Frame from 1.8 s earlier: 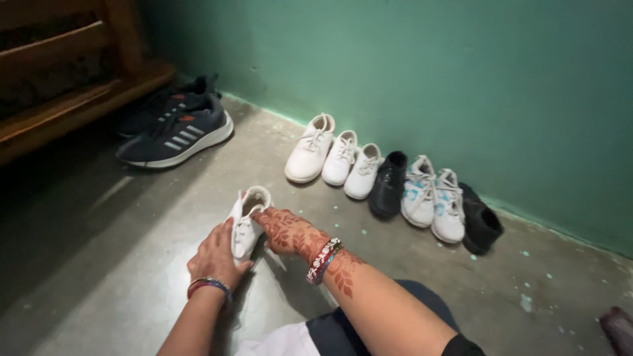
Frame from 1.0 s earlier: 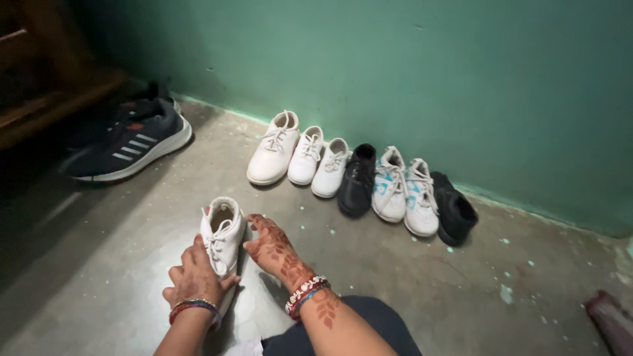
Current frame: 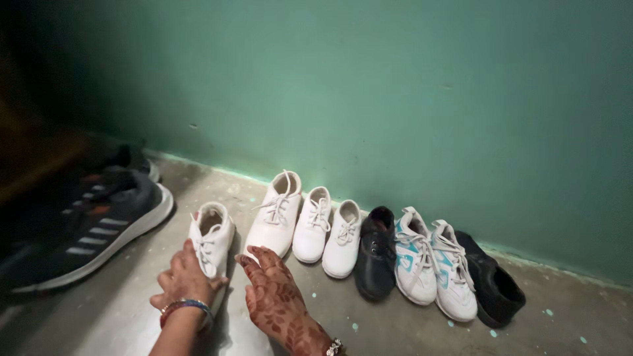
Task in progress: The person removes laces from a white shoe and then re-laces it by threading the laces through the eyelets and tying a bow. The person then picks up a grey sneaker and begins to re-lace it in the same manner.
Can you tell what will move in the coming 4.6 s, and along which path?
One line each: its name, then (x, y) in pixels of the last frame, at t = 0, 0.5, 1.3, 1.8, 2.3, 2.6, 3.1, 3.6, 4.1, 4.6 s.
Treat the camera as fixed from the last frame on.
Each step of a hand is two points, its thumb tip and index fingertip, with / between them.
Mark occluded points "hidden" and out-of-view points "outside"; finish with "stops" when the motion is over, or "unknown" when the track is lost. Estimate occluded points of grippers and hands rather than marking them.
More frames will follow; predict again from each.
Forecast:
white lace-up shoe: (210, 245) (229, 203) (240, 202) (244, 200) (239, 205) (238, 207) (218, 222) stops
left hand: (227, 282)/(189, 241) (239, 227)/(208, 192) (249, 231)/(218, 205) (258, 231)/(228, 206) (259, 236)/(227, 208) (255, 241)/(227, 209) (250, 285)/(241, 244) outside/(166, 308) outside unknown
right hand: (249, 292)/(243, 259) (254, 293)/(250, 256) (266, 289)/(259, 259) (260, 294)/(260, 258) (256, 301)/(253, 265) (255, 302)/(251, 266) (249, 298)/(248, 260) outside/(214, 329) outside unknown

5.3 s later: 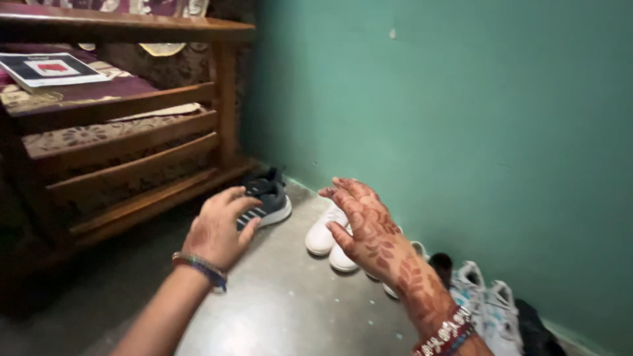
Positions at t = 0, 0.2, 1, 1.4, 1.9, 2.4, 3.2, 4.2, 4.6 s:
grey sneaker with white stripes: (257, 213) (257, 213) (257, 213) (243, 213) (248, 237) (249, 286) (279, 325) (274, 324) (274, 322)
left hand: (256, 221)/(254, 202) (244, 243)/(241, 220) (229, 225)/(229, 211) (225, 230)/(228, 217) (226, 238)/(226, 225) (248, 302)/(246, 253) (258, 304)/(261, 285) (267, 289)/(268, 288) (241, 265)/(243, 264)
right hand: (330, 228)/(325, 193) (276, 212)/(272, 180) (239, 226)/(236, 208) (241, 212)/(239, 204) (242, 234)/(241, 234) (245, 297)/(241, 282) (310, 304)/(299, 294) (282, 311)/(277, 289) (280, 313)/(278, 294)

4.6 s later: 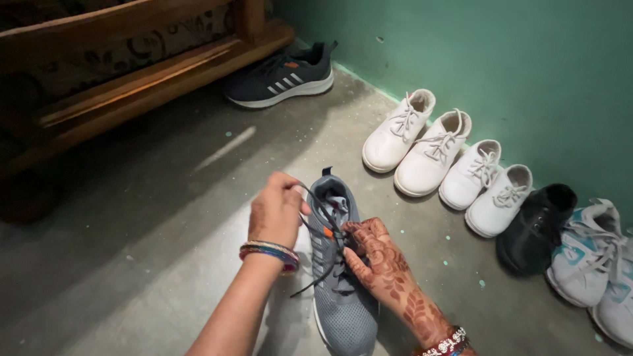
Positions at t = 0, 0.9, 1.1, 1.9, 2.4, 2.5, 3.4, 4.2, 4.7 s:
left hand: (297, 190)/(299, 188) (328, 240)/(339, 217) (325, 237)/(332, 221) (255, 168)/(261, 169) (325, 228)/(325, 209) (338, 250)/(333, 236) (338, 242)/(338, 228) (336, 234)/(329, 230) (336, 226)/(334, 232)
right hand: (347, 253)/(345, 229) (343, 253)/(342, 224) (344, 253)/(342, 225) (345, 249)/(343, 223) (343, 250)/(341, 223) (344, 251)/(343, 227) (400, 214)/(400, 199) (351, 238)/(353, 234) (355, 232)/(357, 245)

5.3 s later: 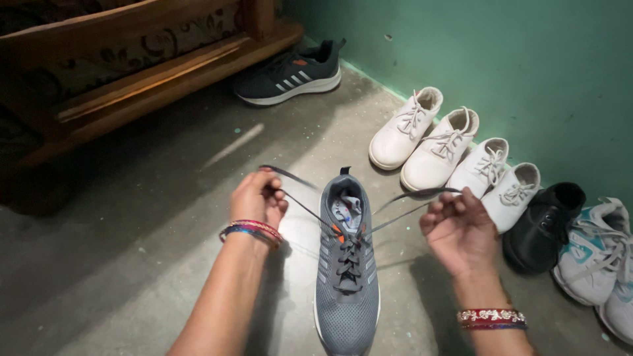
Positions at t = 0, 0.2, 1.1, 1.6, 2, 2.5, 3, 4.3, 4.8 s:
left hand: (271, 175)/(270, 171) (255, 178)/(233, 178) (336, 228)/(351, 220) (339, 240)/(346, 216) (342, 242)/(351, 212) (350, 276)/(347, 229) (347, 274)/(348, 229) (346, 274)/(351, 226) (350, 276)/(359, 215)
right hand: (466, 193)/(462, 205) (484, 201)/(472, 198) (356, 248)/(364, 236) (347, 244)/(351, 222) (352, 242)/(354, 238) (352, 239)/(351, 238) (362, 238)/(372, 243) (370, 230)/(372, 226) (377, 233)/(376, 217)

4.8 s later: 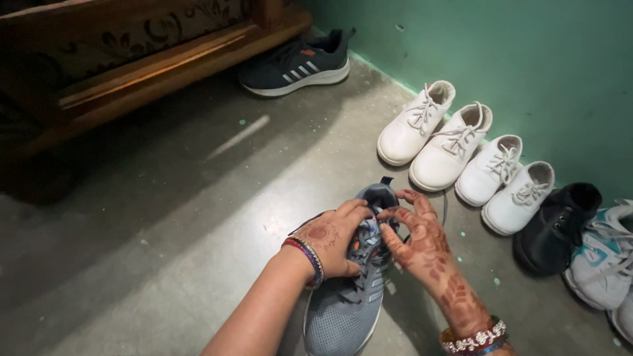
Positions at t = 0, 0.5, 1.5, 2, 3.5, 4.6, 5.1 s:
grey sneaker with white stripes: (353, 272) (355, 266) (351, 269) (349, 272) (343, 261) (333, 258) (336, 253)
left hand: (357, 273)/(367, 211) (357, 269)/(363, 213) (354, 273)/(359, 217) (353, 277)/(360, 217) (356, 237)/(359, 230) (349, 244)/(329, 248) (308, 198)/(300, 188)
right hand: (385, 230)/(384, 213) (370, 241)/(369, 228) (372, 232)/(369, 217) (373, 231)/(375, 231) (378, 243)/(374, 231) (371, 245)/(367, 234) (374, 245)/(369, 233)

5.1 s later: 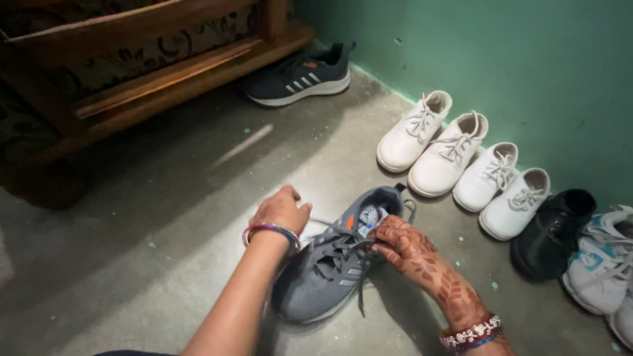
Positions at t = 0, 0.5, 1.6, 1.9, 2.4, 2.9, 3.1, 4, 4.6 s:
left hand: (311, 203)/(303, 193) (353, 234)/(357, 232) (334, 186)/(334, 184) (312, 196)/(301, 167) (340, 233)/(335, 230) (343, 245)/(364, 218) (346, 256)/(361, 237) (350, 261)/(356, 250) (350, 259)/(337, 246)
right hand: (376, 249)/(370, 238) (372, 250)/(371, 235) (376, 247)/(374, 237) (376, 246)/(371, 220) (374, 247)/(372, 230) (372, 247)/(367, 225) (381, 247)/(373, 236) (363, 240)/(366, 255) (379, 230)/(381, 250)

